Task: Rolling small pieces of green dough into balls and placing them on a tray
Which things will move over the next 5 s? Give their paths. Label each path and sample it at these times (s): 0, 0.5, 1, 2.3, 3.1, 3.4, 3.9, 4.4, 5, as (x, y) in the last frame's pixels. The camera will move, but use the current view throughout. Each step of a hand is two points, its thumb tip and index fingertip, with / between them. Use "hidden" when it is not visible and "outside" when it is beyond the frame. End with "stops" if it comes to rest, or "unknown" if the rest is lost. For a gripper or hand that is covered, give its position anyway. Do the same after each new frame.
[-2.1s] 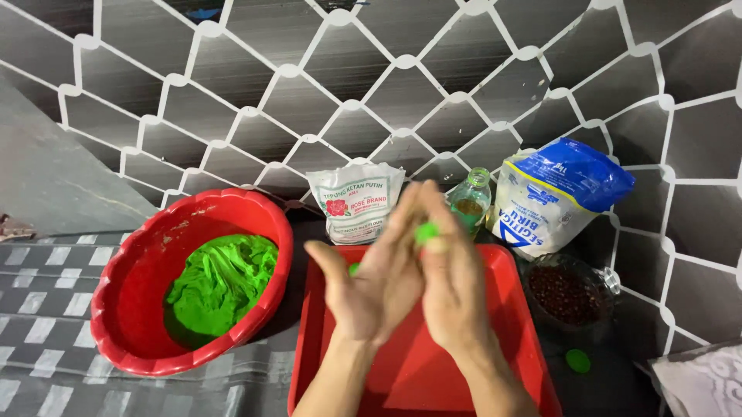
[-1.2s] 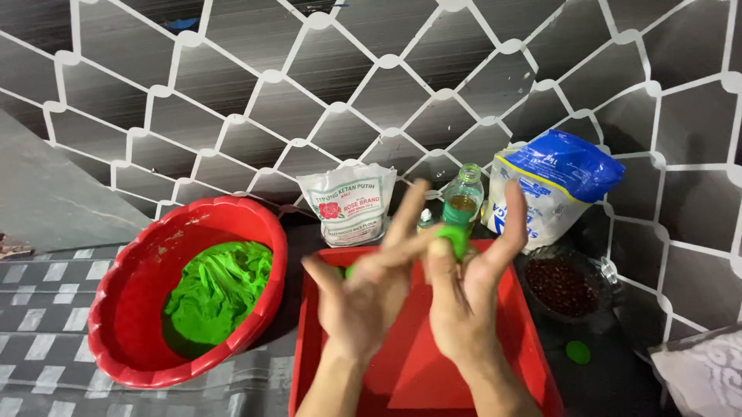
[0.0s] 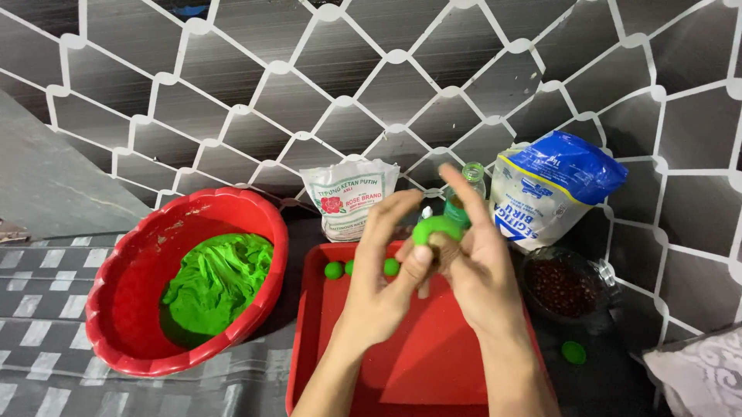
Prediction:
small piece of green dough: (437, 232) (355, 239) (354, 227) (369, 231) (426, 230) (451, 223) (458, 222) (451, 218) (414, 245)
left hand: (423, 246)/(424, 201) (327, 225)/(370, 227) (341, 219)/(376, 218) (367, 222)/(386, 202) (423, 292)/(401, 202) (322, 246)/(367, 175) (387, 229)/(422, 204) (399, 227)/(432, 201) (416, 242)/(430, 233)
right hand: (433, 238)/(444, 167) (439, 227)/(421, 217) (444, 219)/(431, 220) (438, 226)/(427, 210) (416, 231)/(403, 209) (446, 220)/(429, 214) (472, 216)/(439, 199) (443, 223)/(425, 201) (459, 221)/(443, 169)

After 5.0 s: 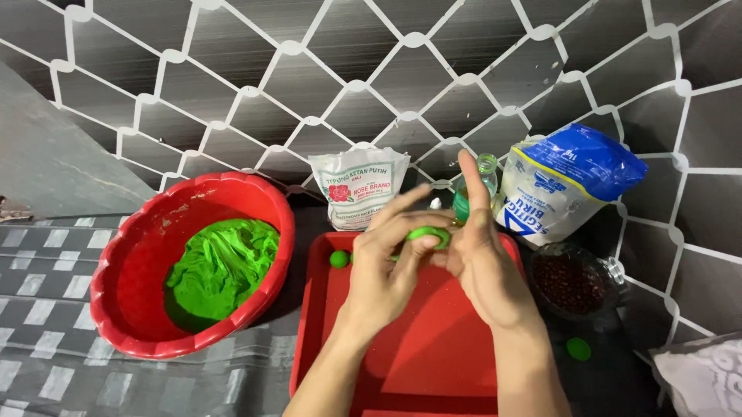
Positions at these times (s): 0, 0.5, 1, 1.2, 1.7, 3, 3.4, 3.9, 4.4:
small piece of green dough: (429, 237) (376, 217) (383, 218) (384, 225) (439, 224) (427, 208) (429, 231) (444, 193) (399, 211)
left hand: (432, 233)/(447, 225) (396, 227)/(393, 199) (363, 209)/(398, 225) (381, 220)/(422, 233) (452, 243)/(448, 201) (406, 212)/(419, 180) (439, 231)/(439, 211) (438, 224)/(446, 197) (392, 213)/(404, 195)
right hand: (479, 213)/(461, 160) (461, 217)/(443, 214) (456, 231)/(445, 238) (421, 236)/(404, 211) (438, 225)/(432, 206) (419, 212)/(415, 179) (439, 235)/(448, 180) (465, 210)/(479, 161) (421, 228)/(427, 182)

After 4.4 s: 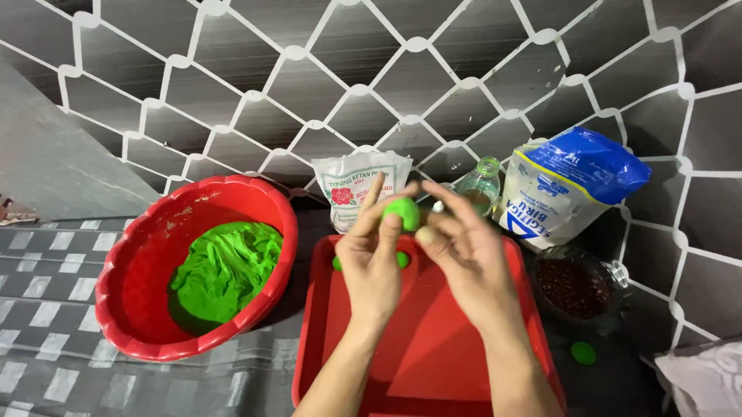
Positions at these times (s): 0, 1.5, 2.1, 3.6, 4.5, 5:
small piece of green dough: (401, 214) (382, 205) (433, 229) (437, 230) (401, 211) (431, 218)
left hand: (395, 216)/(406, 198) (387, 212)/(389, 194) (445, 236)/(437, 192) (451, 236)/(445, 197) (400, 213)/(397, 188) (427, 226)/(437, 196)
right hand: (424, 232)/(430, 186) (451, 258)/(453, 174) (435, 234)/(457, 180) (445, 236)/(464, 173) (464, 229)/(475, 175) (432, 221)/(448, 170)

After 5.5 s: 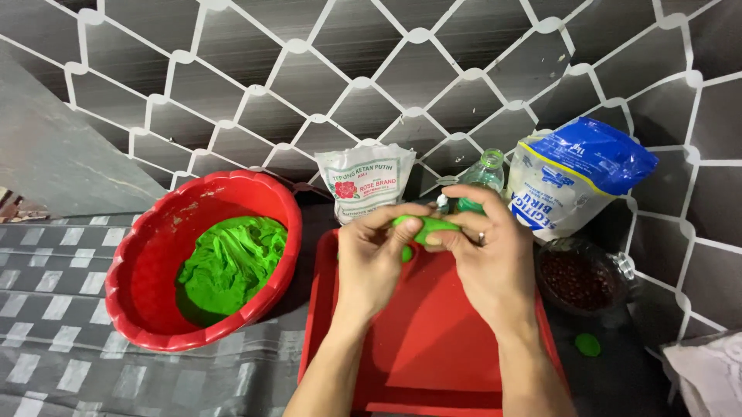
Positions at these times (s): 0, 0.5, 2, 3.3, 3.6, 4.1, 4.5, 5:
small piece of green dough: (425, 228) (422, 194) (448, 198) (424, 209) (431, 224) (437, 192) (387, 208) (426, 218)
left hand: (429, 220)/(432, 207) (401, 215)/(422, 193) (416, 216)/(439, 187) (391, 209)/(413, 183) (449, 228)/(442, 190) (411, 211)/(422, 175) (377, 206)/(400, 204) (442, 228)/(405, 175)
right hand: (432, 233)/(443, 193) (453, 226)/(495, 162) (465, 208)/(491, 159) (418, 224)/(437, 169) (439, 230)/(444, 169) (458, 208)/(487, 155) (449, 222)/(451, 177) (431, 228)/(447, 166)

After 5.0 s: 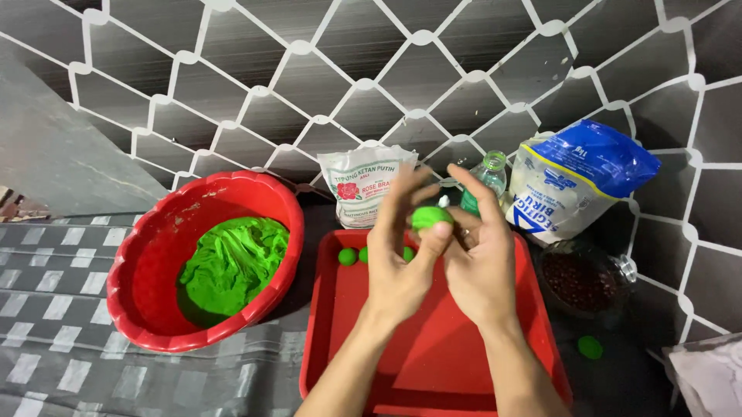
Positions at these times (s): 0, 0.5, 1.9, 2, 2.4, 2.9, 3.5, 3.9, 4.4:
small piece of green dough: (431, 218) (423, 210) (422, 225) (417, 220) (421, 193) (395, 208) (397, 210) (391, 205) (430, 209)
left hand: (448, 227)/(411, 174) (390, 193)/(422, 186) (428, 220)/(427, 204) (409, 206)/(409, 194) (428, 212)/(414, 173) (386, 197)/(409, 193) (386, 197)/(411, 203) (394, 203)/(407, 186) (392, 232)/(438, 176)
right hand: (436, 227)/(453, 166) (443, 214)/(455, 170) (430, 232)/(442, 179) (433, 227)/(443, 181) (472, 227)/(496, 153) (461, 215)/(455, 183) (453, 212)/(447, 183) (441, 218)/(436, 189) (435, 220)/(444, 169)

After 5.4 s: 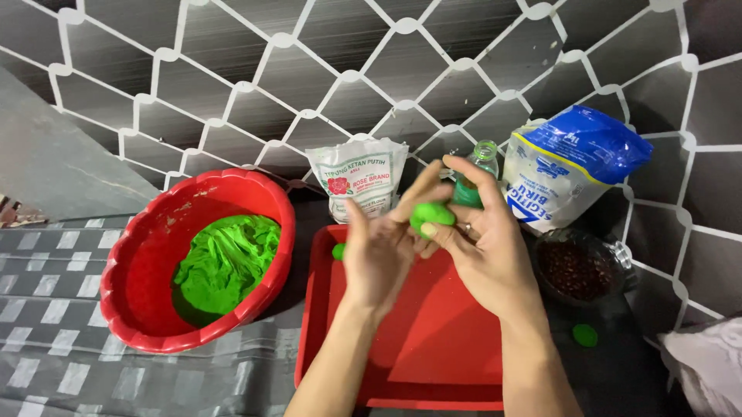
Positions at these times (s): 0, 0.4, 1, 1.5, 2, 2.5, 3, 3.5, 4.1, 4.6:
small piece of green dough: (431, 218) (427, 220) (413, 226) (393, 193) (409, 209) (404, 220) (384, 190) (415, 210) (411, 218) (400, 189)
left hand: (348, 201)/(447, 181) (320, 198)/(435, 173) (404, 210)/(407, 203) (407, 206)/(389, 167) (391, 222)/(413, 177) (390, 201)/(403, 200) (390, 202)/(388, 172) (396, 213)/(425, 188) (404, 207)/(408, 200) (388, 202)/(395, 168)
right hand: (426, 224)/(445, 163) (421, 227)/(446, 164) (422, 232)/(430, 179) (424, 232)/(467, 151) (404, 223)/(423, 166) (417, 228)/(424, 179) (471, 241)/(472, 150) (409, 218)/(421, 166) (417, 224)/(426, 180) (429, 224)/(486, 148)

